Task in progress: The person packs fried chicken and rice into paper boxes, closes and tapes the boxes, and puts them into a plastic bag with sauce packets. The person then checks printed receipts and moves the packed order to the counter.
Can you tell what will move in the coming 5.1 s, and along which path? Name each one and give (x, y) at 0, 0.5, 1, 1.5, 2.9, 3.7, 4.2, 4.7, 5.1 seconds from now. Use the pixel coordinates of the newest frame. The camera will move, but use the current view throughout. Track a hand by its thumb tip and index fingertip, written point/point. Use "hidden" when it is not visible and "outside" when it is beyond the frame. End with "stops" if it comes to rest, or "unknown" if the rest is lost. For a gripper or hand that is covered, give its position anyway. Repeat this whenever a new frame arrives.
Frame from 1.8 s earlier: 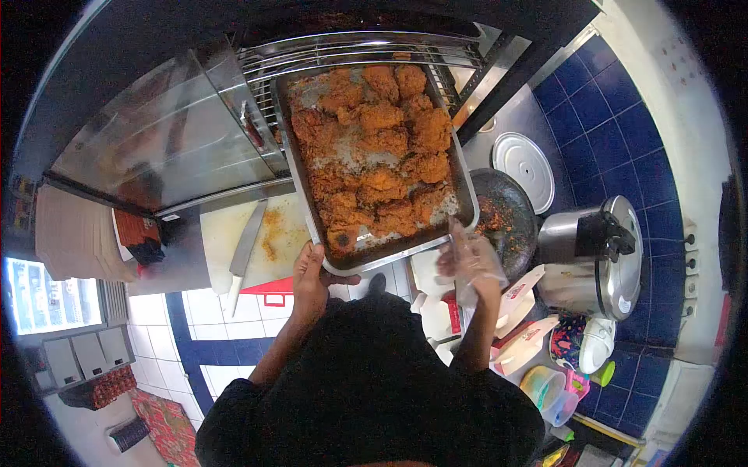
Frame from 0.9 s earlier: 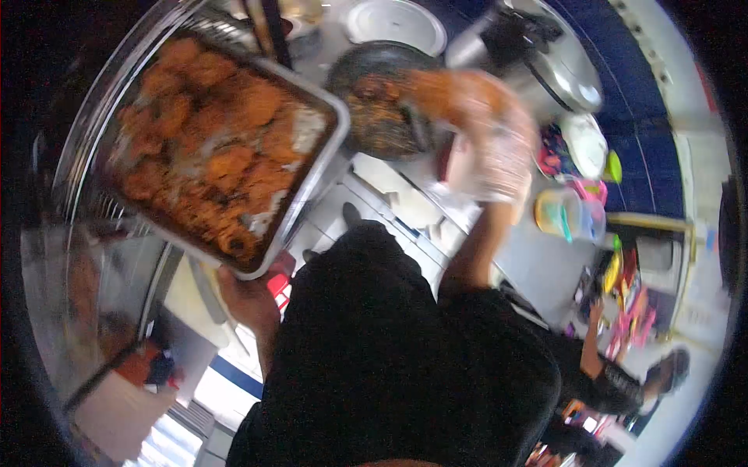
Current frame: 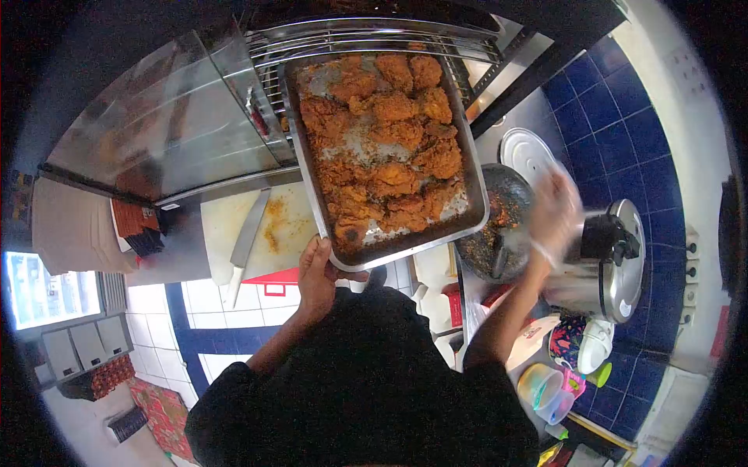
metal tray of fried chicken: (383, 158) (383, 157) (379, 154) (380, 156) (371, 98) (362, 78) (352, 69) (365, 62) (365, 62)
fried chicken drumstick: (425, 72) (420, 67) (442, 68) (516, 151) hidden hidden hidden hidden hidden
sliding glass cabinet door: (187, 117) (187, 117) (187, 117) (187, 117) (187, 117) (187, 117) (187, 117) (227, 110) (355, 92)
left hand: (323, 240)/(340, 234) (324, 241)/(342, 239) (331, 240)/(346, 235) (329, 235)/(342, 230) (397, 183)/(399, 161) (418, 134)/(418, 121) (447, 84)/(450, 89) (346, 242)/(355, 240) (326, 249)/(335, 250)
right hand: (542, 176)/(552, 169) (416, 81)/(437, 71) (435, 69)/(454, 67) (548, 158)/(527, 139) (572, 302)/(571, 305) (469, 88)/(470, 93) (295, 126)/(301, 102) (288, 109)/(297, 93) (472, 96)/(491, 88)

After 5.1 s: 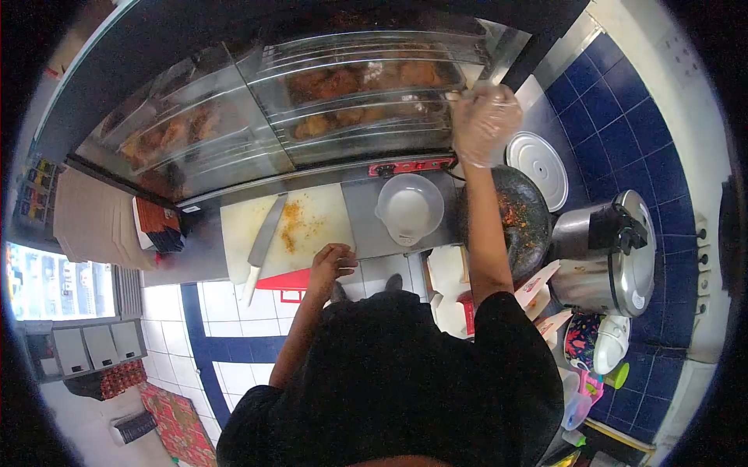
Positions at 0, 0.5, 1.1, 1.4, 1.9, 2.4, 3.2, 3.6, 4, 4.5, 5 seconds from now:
fried chicken piece: (533, 297) (533, 297) (533, 297) (533, 297) (533, 297) (534, 303) (521, 341) (520, 396) (537, 415) (548, 418) (553, 425)
fried chicken drumstick: hidden hidden hidden hidden hidden (541, 336) (527, 367) (526, 418) (536, 429) (543, 433) (539, 438)
white-handled kitchen knife: (262, 245) (262, 245) (260, 247) (259, 239) (283, 234) (307, 279) hidden hidden hidden hidden hidden
paper meal box with rice: (534, 292) (534, 292) (534, 292) (534, 292) (534, 292) (524, 305) (502, 333) (500, 387) (518, 402) stops
paper meal box with rice: (553, 327) (553, 327) (553, 327) (553, 327) (553, 327) (535, 348) (526, 375) (522, 427) (532, 436) (539, 437) (534, 441)
left hand: (339, 247)/(348, 248) (336, 242)/(337, 237) (258, 283)/(244, 273) (246, 288)/(236, 281) (290, 252)/(286, 245) (518, 290)/(520, 293) (501, 316)/(502, 315) (497, 373)/(499, 371) (516, 390)/(516, 389) (529, 390)/(528, 387) (523, 390)/(523, 387)
right hand: (466, 95)/(482, 86) (351, 229)/(343, 238) (331, 235)/(309, 241) (265, 233)/(247, 245) (417, 319)/(411, 313) (525, 371)/(529, 371) (505, 394)/(503, 391) (503, 442)/(503, 437) (512, 452)/(517, 446) (520, 453)/(526, 448) (531, 455)/(539, 458)

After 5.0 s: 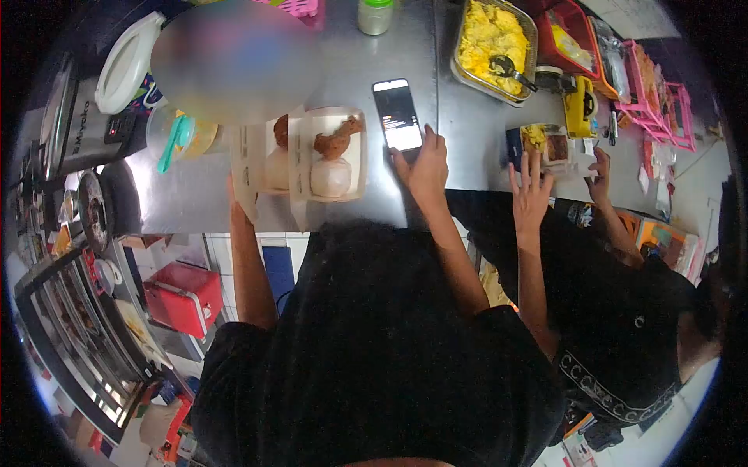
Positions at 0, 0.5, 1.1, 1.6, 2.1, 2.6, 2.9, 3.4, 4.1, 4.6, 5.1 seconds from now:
paper meal box with rice: (273, 154) (277, 151) (288, 154) (291, 154) (327, 143) (320, 142) (326, 141) (342, 133) stops
paper meal box with rice: (332, 156) (332, 156) (332, 156) (339, 156) (389, 148) (391, 149) (388, 149) (389, 149) (403, 141) stops
black smartphone: (397, 116) (396, 107) (368, 76) (342, 57) stops
left hand: (239, 170)/(246, 161) (244, 164)/(251, 156) (251, 167)/(258, 158) (254, 171)/(261, 161) (282, 156)/(289, 148) (280, 147)/(290, 140) (271, 140)/(284, 133) (280, 114)/(274, 88) (309, 108)/(313, 82) (320, 112)/(330, 93) (328, 119)/(338, 101)
right hand: (393, 153)/(426, 129) (385, 127)/(415, 114) (373, 99)/(387, 72) (374, 112)/(382, 109) (422, 120)/(424, 116) (422, 123)/(425, 118) (424, 122)/(426, 116) (419, 148)/(428, 141) (439, 144)/(440, 145) (432, 148)/(436, 150) (433, 148)/(436, 150)

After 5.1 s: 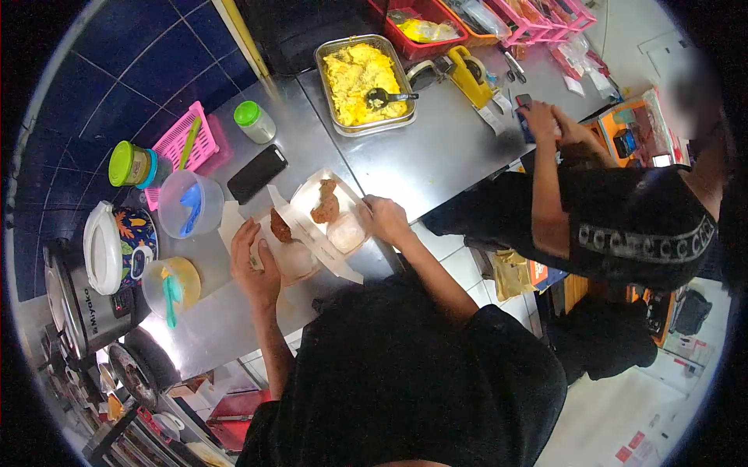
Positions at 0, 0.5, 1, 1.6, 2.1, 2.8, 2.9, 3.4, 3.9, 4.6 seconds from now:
left hand: (260, 242)/(258, 226) (290, 229)/(287, 208) (380, 218)/(383, 197) (400, 170)/(395, 158) (436, 152)/(428, 142) (436, 157)/(426, 141) (438, 156)/(427, 140) (433, 155)/(422, 140) (427, 149)/(415, 136) (425, 144)/(415, 132)
right hand: (360, 207)/(366, 206) (494, 130)/(502, 127) (493, 127)/(497, 130) (496, 132)/(496, 136) (499, 130)/(499, 134) (501, 124)/(504, 132) (501, 125)/(504, 131) (506, 113)/(507, 120) (527, 8)/(531, 8) (507, 6)/(509, 4)

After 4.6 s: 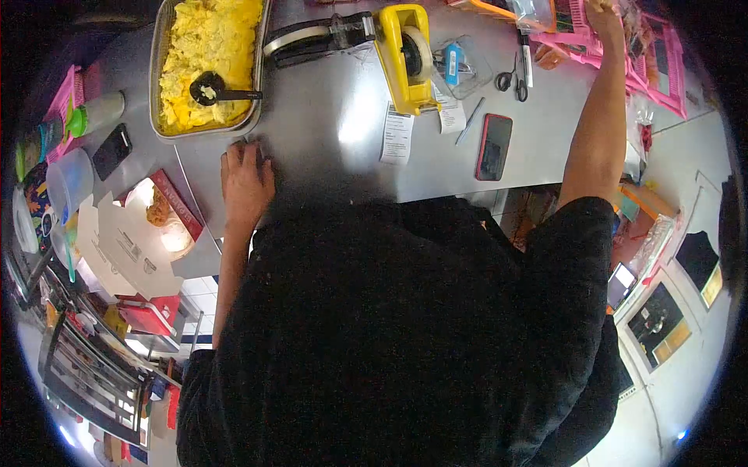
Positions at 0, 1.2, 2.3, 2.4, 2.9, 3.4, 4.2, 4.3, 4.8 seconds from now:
fried chicken drumstick: (158, 210) (158, 210) (158, 210) (158, 210) (158, 210) (158, 210) (158, 210) (158, 210) (203, 215)
paper meal box with rice: (111, 248) (111, 248) (111, 248) (111, 248) (111, 248) (111, 248) (111, 248) (111, 248) (126, 241)
paper meal box with rice: (161, 224) (161, 224) (161, 224) (161, 224) (161, 224) (161, 224) (161, 224) (161, 224) (195, 235)
small sauce packet: hidden hidden hidden hidden hidden (632, 118) (106, 285) (109, 279) (118, 232)
small sauce packet: hidden hidden hidden hidden hidden (632, 118) (120, 245) (129, 233) (208, 212)
left hand: (264, 162)/(256, 141) (286, 167)/(277, 142) (325, 143)/(311, 141) (322, 144)/(307, 142) (320, 145)/(306, 142) (423, 131)/(406, 120) (108, 285)/(101, 279) (116, 281)/(104, 279) (152, 262)/(148, 252)
right hand: outside (652, 102)/(652, 100) (645, 84)/(649, 82) (647, 86)/(649, 84) (656, 89)/(656, 91) (632, 131)/(633, 129) (123, 246)/(119, 236) (124, 225)/(121, 215) (227, 209)/(235, 203)

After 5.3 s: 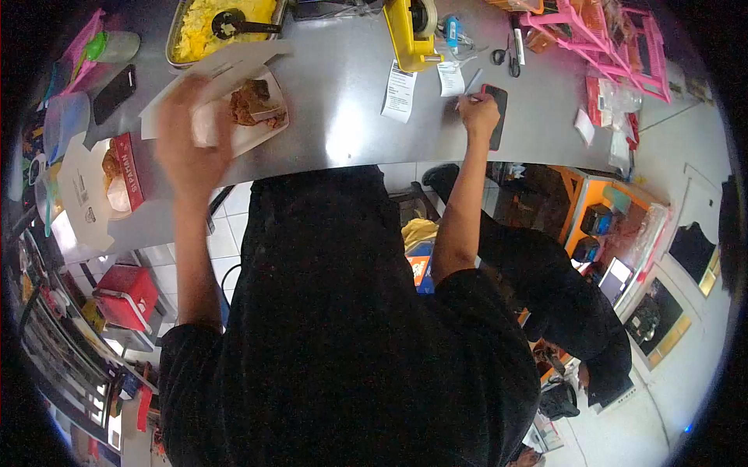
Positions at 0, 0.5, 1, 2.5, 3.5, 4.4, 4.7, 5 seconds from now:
fried chicken drumstick: (250, 107) (250, 107) (250, 107) (250, 107) (259, 119) hidden hidden hidden
paper meal box with rice: (240, 114) (240, 114) (240, 114) (240, 114) (239, 124) (245, 127) (253, 124) (252, 127)
small sauce packet: (262, 99) (262, 99) (262, 99) (262, 99) (270, 116) hidden hidden hidden
light blue pen: (471, 85) (437, 119) (428, 118) (440, 117) (393, 88) stops
left hand: (226, 104)/(218, 76) (377, 143)/(392, 121) (378, 147)/(389, 125) (372, 148)/(386, 126) (173, 96)/(186, 87) (203, 134)/(202, 109) (199, 133)/(195, 114) (185, 127)/(194, 126)
right hand: (464, 98)/(473, 98) (419, 111)/(426, 109) (405, 111)/(414, 112) (421, 109)/(426, 107) (279, 60)/(278, 54) (280, 114)/(281, 102) (291, 111)/(298, 91) (294, 94)/(296, 93)

